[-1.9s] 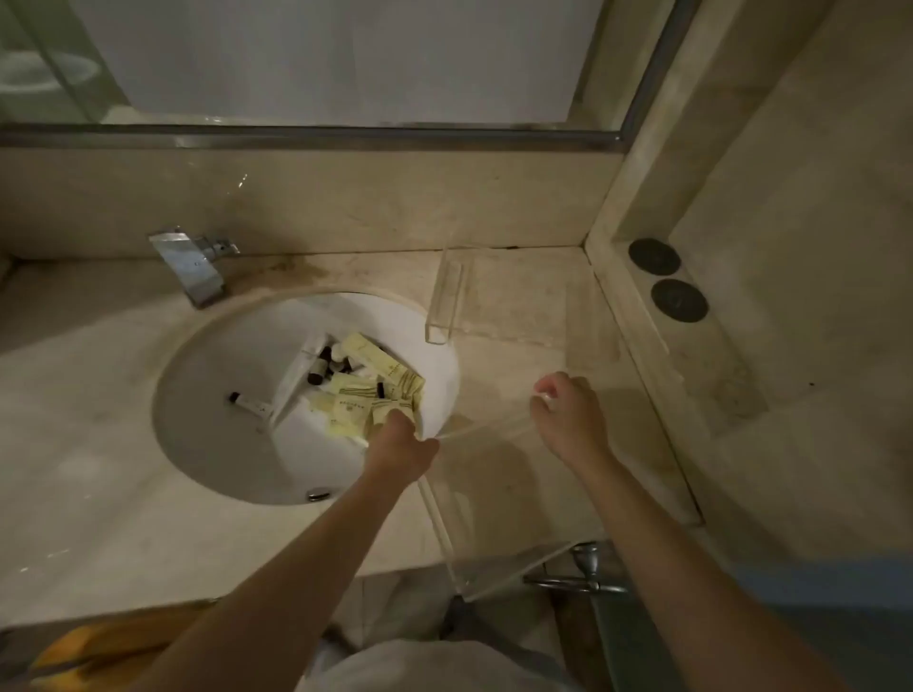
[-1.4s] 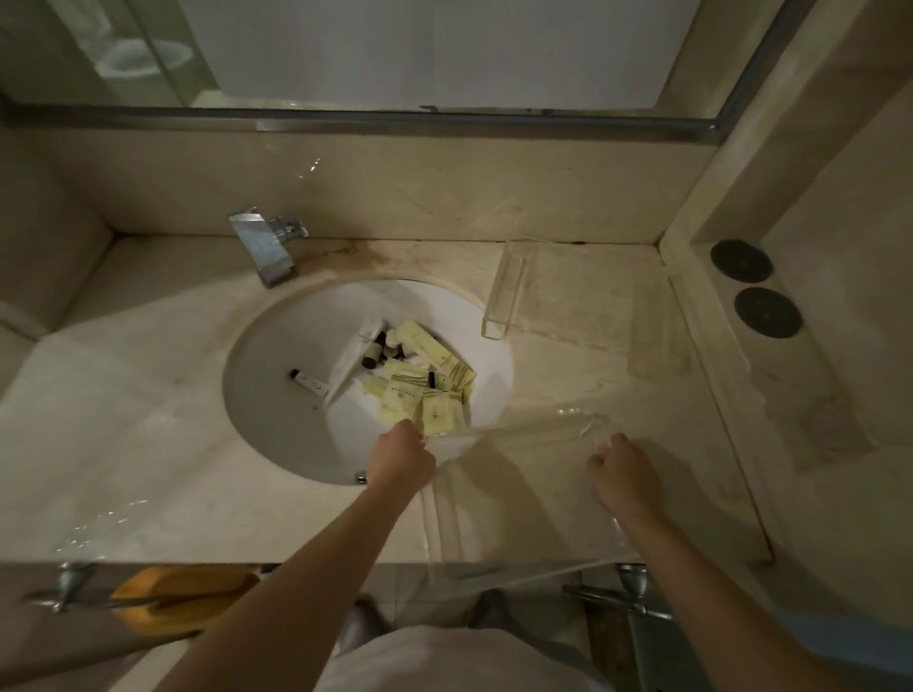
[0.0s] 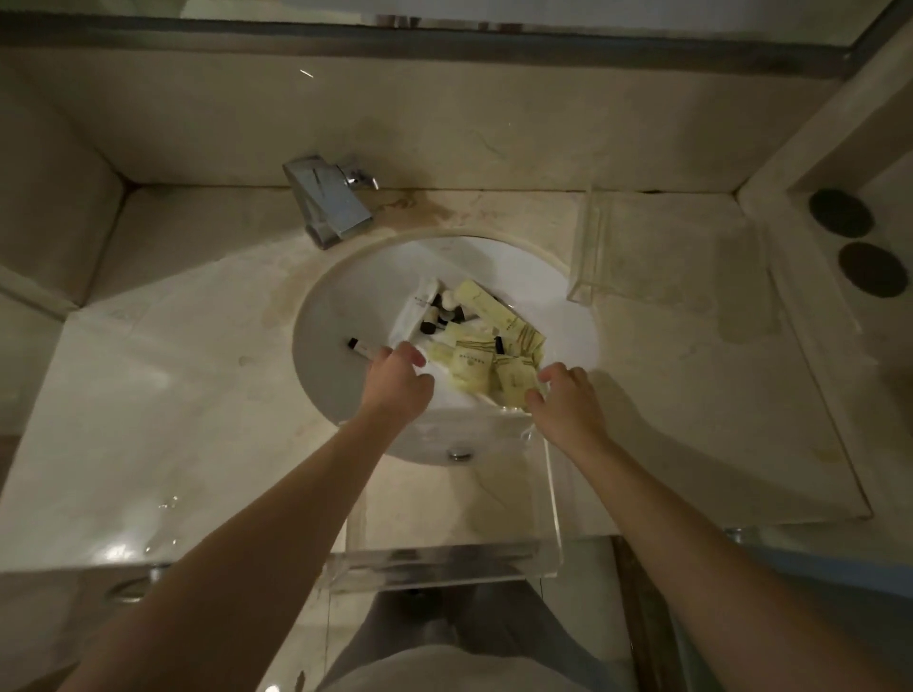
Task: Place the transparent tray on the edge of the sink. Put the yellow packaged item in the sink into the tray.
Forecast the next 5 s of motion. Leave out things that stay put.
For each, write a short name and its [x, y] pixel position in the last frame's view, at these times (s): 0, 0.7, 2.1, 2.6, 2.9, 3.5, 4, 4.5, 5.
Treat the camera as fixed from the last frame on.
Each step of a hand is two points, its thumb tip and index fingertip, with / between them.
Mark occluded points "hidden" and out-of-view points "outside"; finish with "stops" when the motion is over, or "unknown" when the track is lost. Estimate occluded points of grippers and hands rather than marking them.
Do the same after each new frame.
square yellow packet: [471, 370] [467, 370] [395, 422] [397, 528] [394, 537] stops
square yellow packet: [516, 381] [515, 372] [482, 440] [495, 517] [492, 525] [469, 534] [478, 533] stops
left hand: [422, 378]/[420, 362] [502, 373]/[517, 366] [361, 431]/[352, 407] [367, 520]/[386, 488] [364, 518]/[374, 498] [372, 523]/[383, 488] [426, 428]/[415, 407] [449, 371]/[441, 372] [461, 357]/[459, 357]
right hand: [532, 390]/[540, 377] [520, 360]/[526, 356] [478, 410]/[472, 411] [485, 489]/[476, 501] [483, 497]/[469, 504] [454, 510]/[453, 506] [490, 429]/[489, 438] [519, 379]/[515, 381] [498, 364]/[493, 361]

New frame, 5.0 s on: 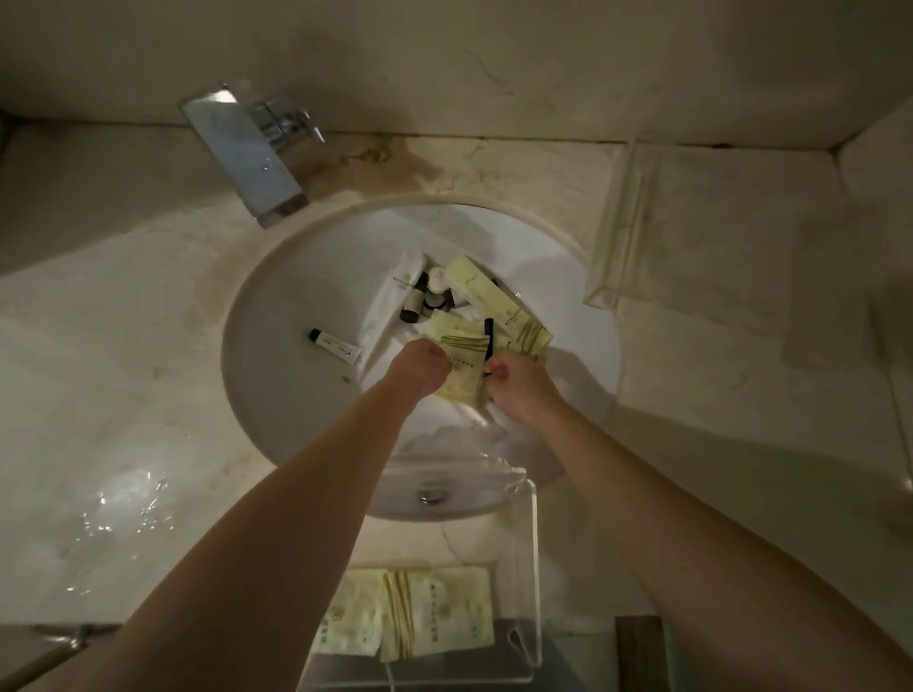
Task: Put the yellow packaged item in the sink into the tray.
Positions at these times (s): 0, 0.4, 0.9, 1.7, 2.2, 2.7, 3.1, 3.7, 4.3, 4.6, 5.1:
square yellow packet: [445, 357] [450, 363] [445, 360] [368, 395] [326, 507] [331, 550] [351, 539] stops
square yellow packet: [464, 365] [464, 368] [456, 351] [440, 388] [436, 516] [435, 556] [429, 530] [439, 535] stops
left hand: [443, 364]/[443, 359] [448, 367]/[439, 352] [447, 362]/[440, 342] [341, 395]/[336, 379] [290, 498]/[307, 473] [272, 558]/[320, 507] [303, 548]/[326, 495] [342, 526]/[353, 482] [394, 410]/[395, 401] [437, 362]/[436, 364] [479, 327]/[476, 323]
right hand: [489, 375]/[484, 369] [478, 367]/[472, 358] [454, 356]/[466, 353] [454, 397]/[459, 373] [441, 510]/[435, 501] [442, 543]/[422, 550] [439, 522]/[430, 496] [437, 512]/[445, 487] [524, 425]/[518, 421] [522, 386]/[524, 378] [519, 328]/[521, 308]

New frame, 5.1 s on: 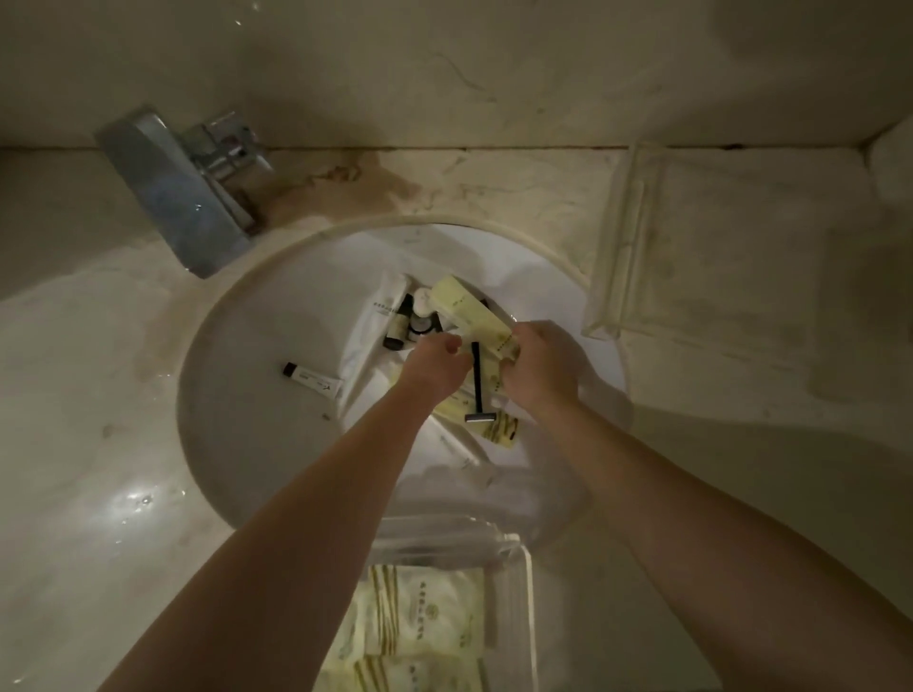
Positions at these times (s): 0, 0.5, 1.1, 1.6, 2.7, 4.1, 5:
long yellow packet: [478, 374] [481, 374] [460, 298] [336, 409] [380, 574] stops
long yellow packet: [475, 317] [484, 326] [512, 293] [505, 419] [511, 589] [457, 566] outside
left hand: [468, 358]/[465, 351] [475, 339]/[466, 325] [441, 302]/[443, 300] [317, 413]/[328, 393] [336, 564]/[369, 557] [354, 622]/[379, 599] outside
right hand: [512, 356]/[514, 332] [496, 350]/[503, 342] [497, 336]/[512, 327] [470, 444]/[474, 441] [502, 617]/[496, 599] [434, 600]/[442, 566] outside

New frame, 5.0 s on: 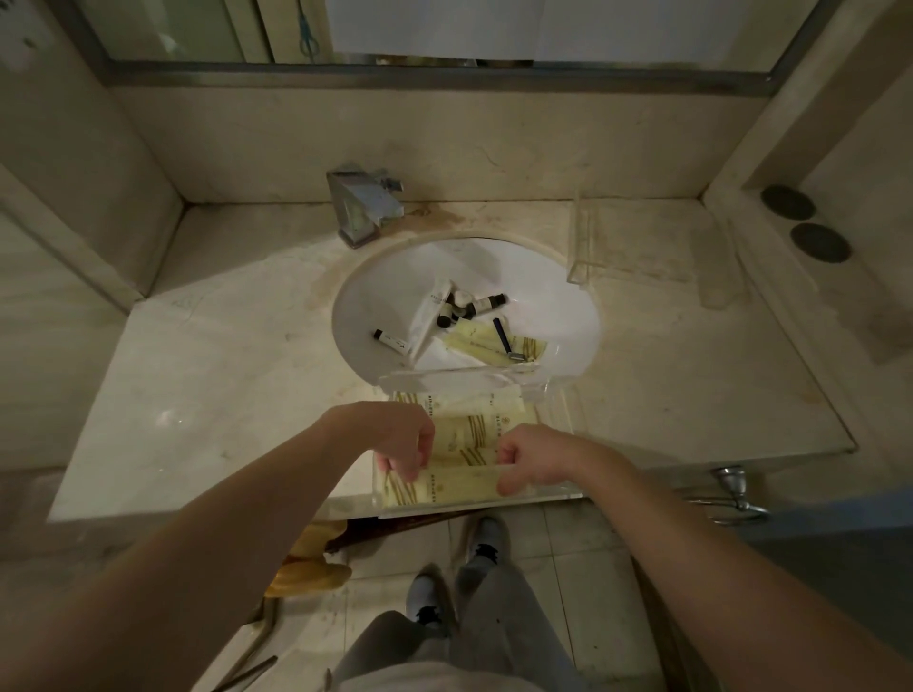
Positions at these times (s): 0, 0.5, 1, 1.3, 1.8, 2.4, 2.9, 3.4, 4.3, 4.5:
long yellow packet: [481, 350] [481, 350] [481, 350] [481, 350] [481, 350] [483, 351] [495, 317] [481, 309] [462, 306] [446, 321]
long yellow packet: [501, 340] [501, 340] [501, 340] [501, 340] [501, 340] [510, 364] [512, 325] [530, 297] [524, 311] [522, 322]
black razor: [504, 338] [504, 338] [504, 338] [504, 338] [504, 338] [504, 338] [498, 318] [481, 310] [407, 340] [407, 340]
left hand: [414, 479]/[419, 463] [408, 489]/[410, 450] [459, 371]/[448, 367] [465, 334]/[459, 338] [490, 328]/[484, 335] [488, 348]/[482, 353] [492, 324]/[490, 319] [467, 308]/[471, 308] [452, 303]/[466, 295] [445, 307]/[454, 306]
right hand: [498, 494]/[505, 475] [494, 492]/[518, 458] [496, 377]/[523, 390] [535, 340]/[537, 348] [523, 341]/[523, 348] [506, 365]/[506, 362] [502, 326]/[523, 326] [535, 304]/[542, 311] [524, 332]/[525, 305] [523, 344]/[518, 326]

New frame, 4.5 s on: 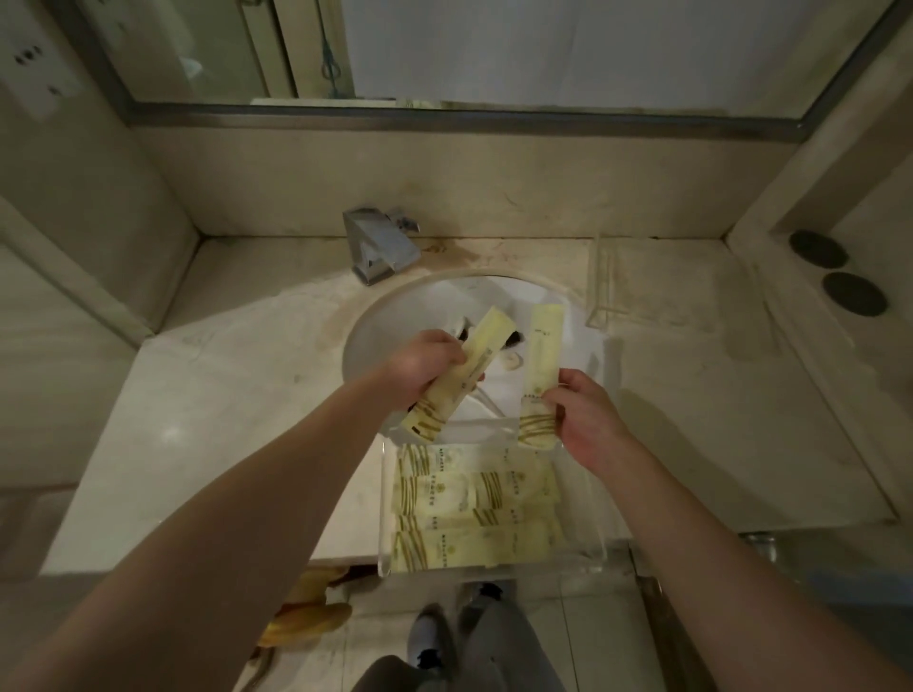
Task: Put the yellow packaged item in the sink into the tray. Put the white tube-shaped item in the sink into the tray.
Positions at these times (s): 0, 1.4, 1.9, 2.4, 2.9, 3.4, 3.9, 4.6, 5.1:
long yellow packet: [461, 374] [470, 480] [474, 478] [478, 471] [472, 485] stops
long yellow packet: [541, 375] [472, 513] stops
left hand: [461, 359]/[469, 358] [434, 506]/[445, 465] [445, 489]/[456, 456] [451, 464]/[462, 451] [436, 478]/[435, 455] [441, 477]/[429, 447] [446, 386]/[436, 387] [452, 370]/[437, 368] [438, 385]/[431, 371]
right hand: [541, 399]/[536, 379] [512, 502]/[508, 494] [537, 474]/[531, 470] [528, 467]/[531, 469] [506, 475]/[527, 479] [504, 472]/[540, 460] [531, 400]/[534, 407] [507, 389]/[505, 395] [487, 423]/[477, 416]

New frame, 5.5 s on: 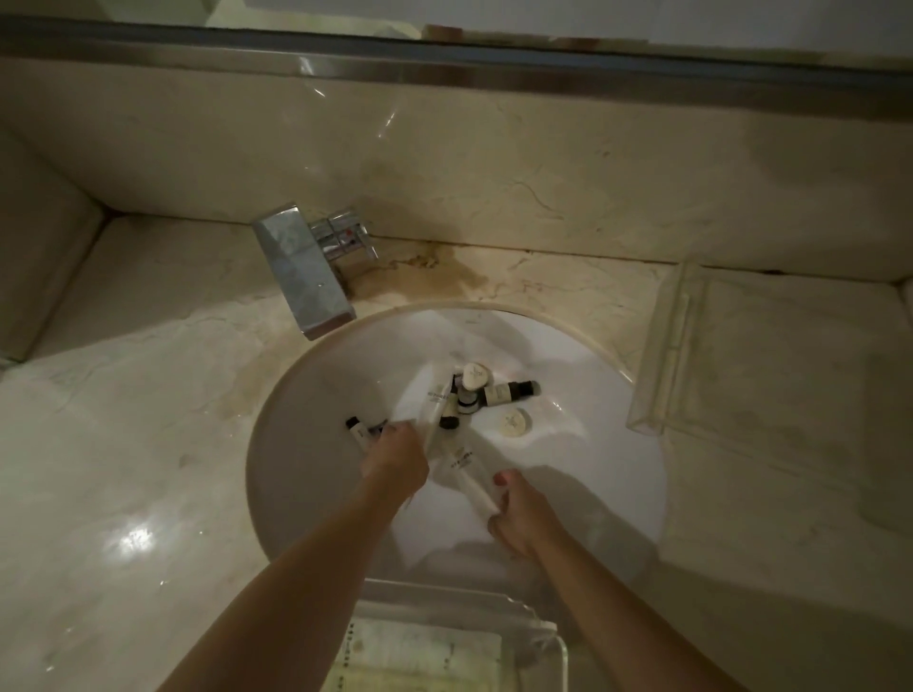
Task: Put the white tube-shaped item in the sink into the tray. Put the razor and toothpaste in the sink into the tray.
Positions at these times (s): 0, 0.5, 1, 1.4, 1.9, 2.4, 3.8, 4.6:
white wrapped toothbrush: [431, 421] [450, 426] [446, 421] [410, 558] [385, 651] [385, 687] [420, 629] [402, 641]
white wrapped toothbrush: [479, 489] [531, 438] [494, 520] [424, 637] outside outside outside outside
left hand: [412, 464]/[407, 440] [439, 463]/[437, 443] [426, 501]/[420, 486] [363, 684]/[345, 648] outside/[341, 645] outside/[341, 691] [384, 638]/[370, 604] [366, 514]/[343, 526]
right hand: [488, 519]/[494, 478] [533, 444]/[536, 462] [487, 527]/[490, 494] [533, 634]/[526, 636] outside outside [510, 648]/[567, 622] [543, 597]/[570, 615]

